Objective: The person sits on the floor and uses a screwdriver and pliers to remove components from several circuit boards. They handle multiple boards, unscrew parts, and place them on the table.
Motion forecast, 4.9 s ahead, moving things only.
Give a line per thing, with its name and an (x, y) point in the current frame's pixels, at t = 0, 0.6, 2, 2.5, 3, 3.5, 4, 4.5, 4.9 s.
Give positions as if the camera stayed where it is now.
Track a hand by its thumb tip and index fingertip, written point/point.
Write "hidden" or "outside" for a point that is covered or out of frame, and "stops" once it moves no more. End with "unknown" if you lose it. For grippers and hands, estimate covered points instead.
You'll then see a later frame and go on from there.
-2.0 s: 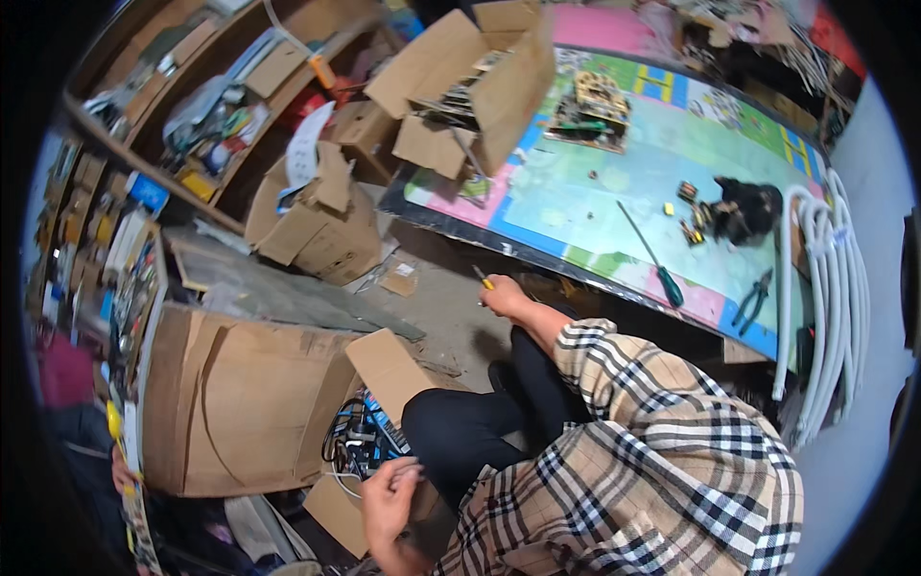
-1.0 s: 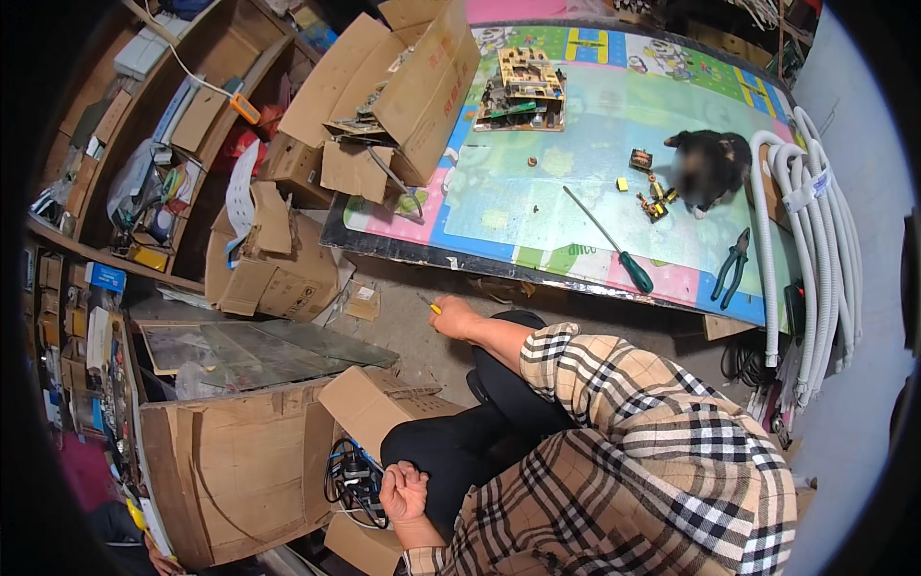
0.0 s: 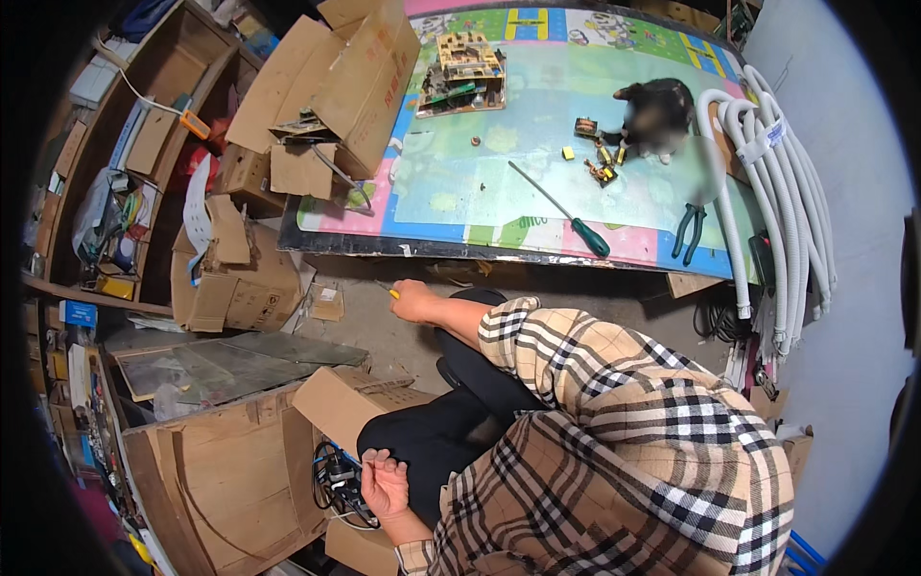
yellow-handled pliers: (393, 294) (390, 289) (390, 291) (394, 282) (401, 286) (442, 204) (441, 107) (457, 92) (480, 121)
square beige circuit board: hidden hidden (254, 566) (254, 566) (254, 566) (251, 554) (250, 552) (234, 505) (323, 290)
left hand: (362, 465)/(369, 452) (362, 462)/(369, 451) (363, 465)/(370, 452) (370, 456)/(379, 438) (368, 449)/(376, 432) outside/(284, 560) outside/(278, 560) (286, 539)/(281, 523) (361, 342)/(356, 317)
right hand: (389, 303)/(395, 297) (389, 303)/(395, 296) (390, 303)/(395, 297) (398, 290)/(402, 291) (406, 267)/(410, 271) (440, 210)/(447, 213) (443, 118)/(447, 97) (467, 101)/(472, 73) (488, 129)/(496, 125)

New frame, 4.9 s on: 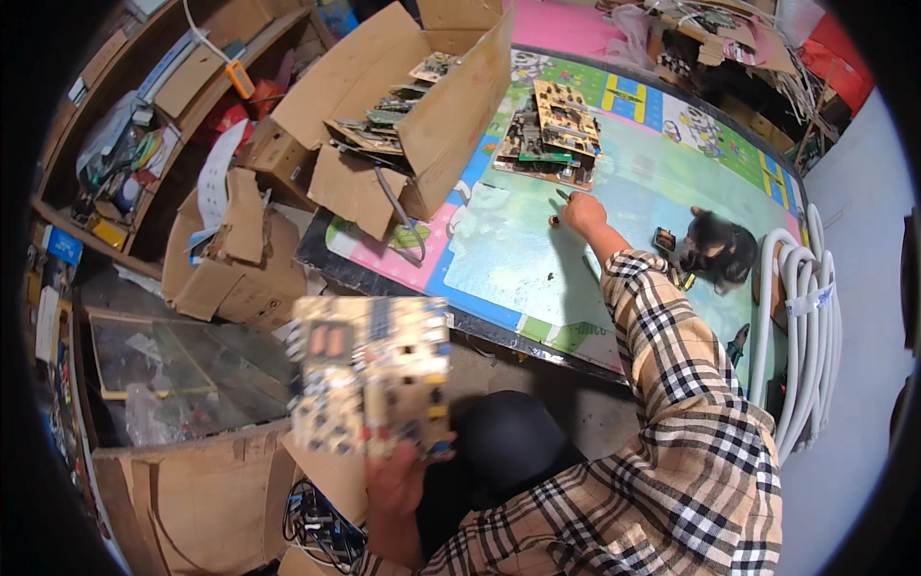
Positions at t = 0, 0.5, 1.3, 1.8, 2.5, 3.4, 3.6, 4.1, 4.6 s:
yellow-handled pliers: (564, 199) (585, 221) stops
square beige circuit board: (371, 374) (495, 280) (498, 292) (503, 293) (511, 297) stops
long yellow circuit board: (566, 117) (567, 118) (544, 85) (503, 236) (245, 555) outside stops
left hand: (407, 443)/(398, 404) (496, 318)/(505, 303) (480, 336)/(473, 351) (455, 342)/(456, 298) outside outside stops
right hand: (565, 205)/(572, 202) (599, 148)/(593, 156) (575, 103)/(578, 104) (569, 330)/(557, 306) (413, 546)/(397, 524) (472, 482)/(465, 482) stops

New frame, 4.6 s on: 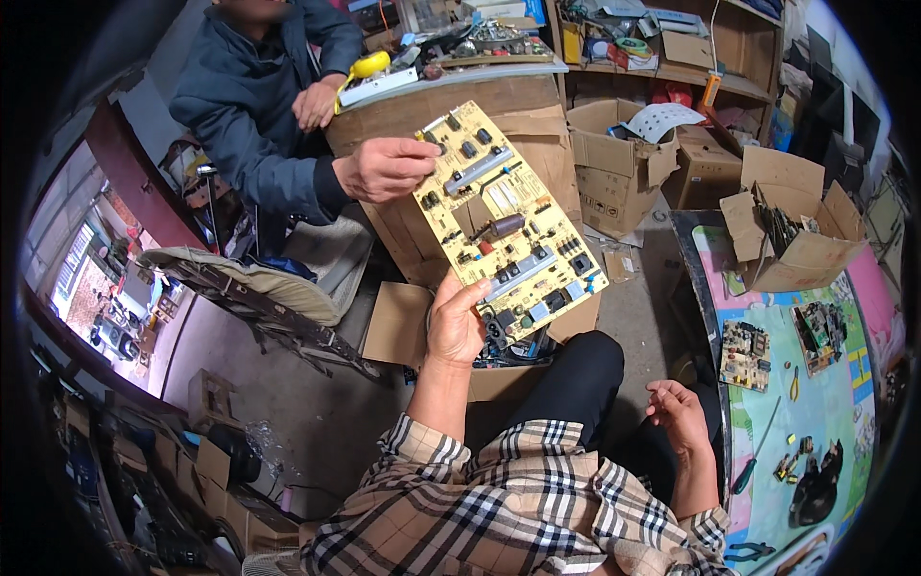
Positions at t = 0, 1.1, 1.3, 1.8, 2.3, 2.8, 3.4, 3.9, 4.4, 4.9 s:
long yellow circuit board: (504, 219) (601, 276) (640, 310) (664, 324) (705, 343) (706, 362) (710, 324) (696, 350) (735, 393) (725, 429)
long green-handled screwdriver: (758, 448) (758, 448) (758, 448) (758, 448) (758, 448) (758, 448) (758, 448) (758, 448) (751, 436) (752, 484)
small round black component: hidden (571, 199) (620, 230) (656, 249) (708, 265) (707, 293) hidden hidden hidden hidden
left hand: (487, 284)/(488, 246) (567, 343)/(577, 306) (588, 362)/(606, 329) (609, 380)/(627, 343) (646, 389)/(653, 356) (697, 280)/(705, 287) (717, 305)/(736, 312) (726, 322)/(743, 335) (760, 353)/(755, 358) (753, 393)/(741, 382)
right hand: (661, 390)/(651, 389) (681, 354)/(666, 345) (678, 361)/(664, 344) (669, 392)/(664, 370) (688, 417)/(681, 393) (694, 424)/(694, 404) (665, 415)/(680, 421) (748, 446)/(750, 453) (728, 469)/(733, 474) (722, 517)/(719, 526)

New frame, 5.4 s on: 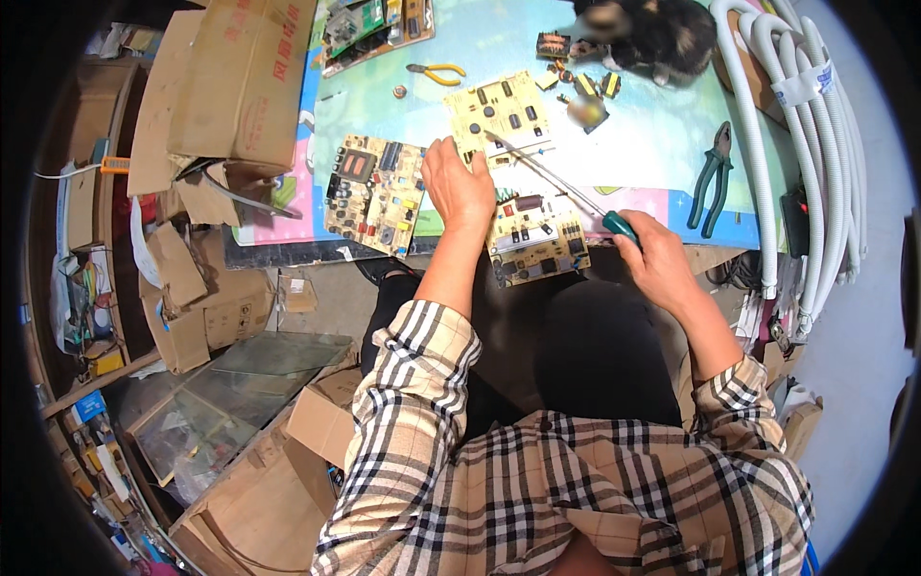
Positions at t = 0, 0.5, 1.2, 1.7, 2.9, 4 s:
long green-handled screwdriver: (564, 187) (544, 174) (537, 173) (553, 175) (547, 158) (545, 161)
left hand: (480, 157)/(446, 138) (489, 158)/(461, 130) (483, 167)/(461, 136) (485, 165)/(461, 136) (490, 166)/(490, 137) (491, 166)/(487, 137)
right hand: (622, 237)/(622, 215) (608, 226)/(590, 187) (593, 225)/(582, 195) (622, 228)/(600, 194) (608, 211)/(589, 178) (603, 216)/(581, 181)

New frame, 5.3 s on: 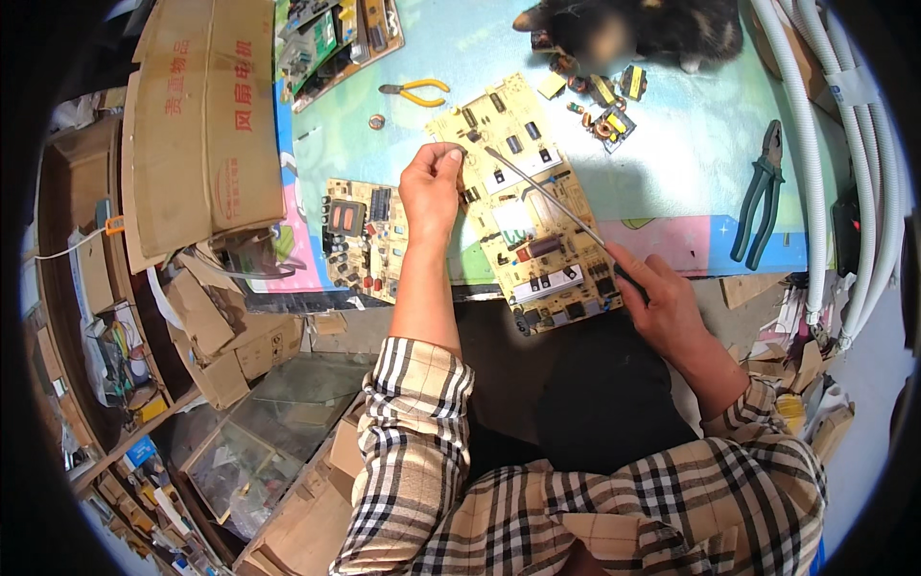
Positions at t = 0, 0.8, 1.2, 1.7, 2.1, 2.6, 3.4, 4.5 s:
long green-handled screwdriver: (564, 210) (566, 211) (556, 198) (562, 184) (564, 183) (561, 178) (544, 170) (570, 182)
left hand: (457, 152)/(461, 153) (461, 158)/(455, 156) (461, 162)/(460, 162) (462, 167)/(460, 156) (461, 165)/(462, 154) (468, 170)/(462, 160) (456, 166)/(450, 159) (487, 144)/(473, 141)
right hand: (626, 286)/(614, 244) (631, 279)/(615, 236) (635, 264)/(613, 223) (658, 236)/(622, 198) (669, 230)/(628, 198) (658, 226)/(617, 187) (632, 237)/(600, 194) (658, 263)/(637, 220)

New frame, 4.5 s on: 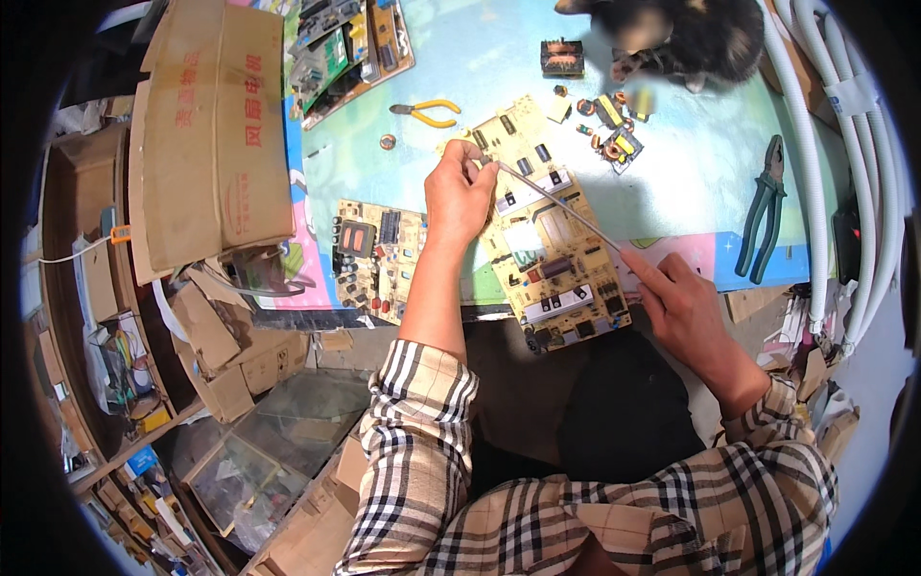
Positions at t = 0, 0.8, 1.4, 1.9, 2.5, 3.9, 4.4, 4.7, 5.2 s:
long green-handled screwdriver: (570, 212) (565, 214) (569, 216) (572, 174) (655, 182) (591, 135) (586, 134) (591, 141) (593, 148)
left hand: (493, 168)/(478, 165) (486, 162)/(476, 162) (494, 153)/(480, 159) (492, 163)/(482, 171) (545, 99)/(556, 96) (447, 274)/(452, 251) (335, 97)/(349, 92) (319, 45)/(339, 35) (322, 25)/(327, 23)
right hand: (650, 290)/(632, 251) (639, 288)/(609, 245) (641, 293)/(612, 247) (673, 226)/(625, 182) (701, 276)/(702, 239) (672, 194)/(659, 161) (665, 194)/(663, 163) (664, 198)/(666, 172) (665, 203)/(668, 176)

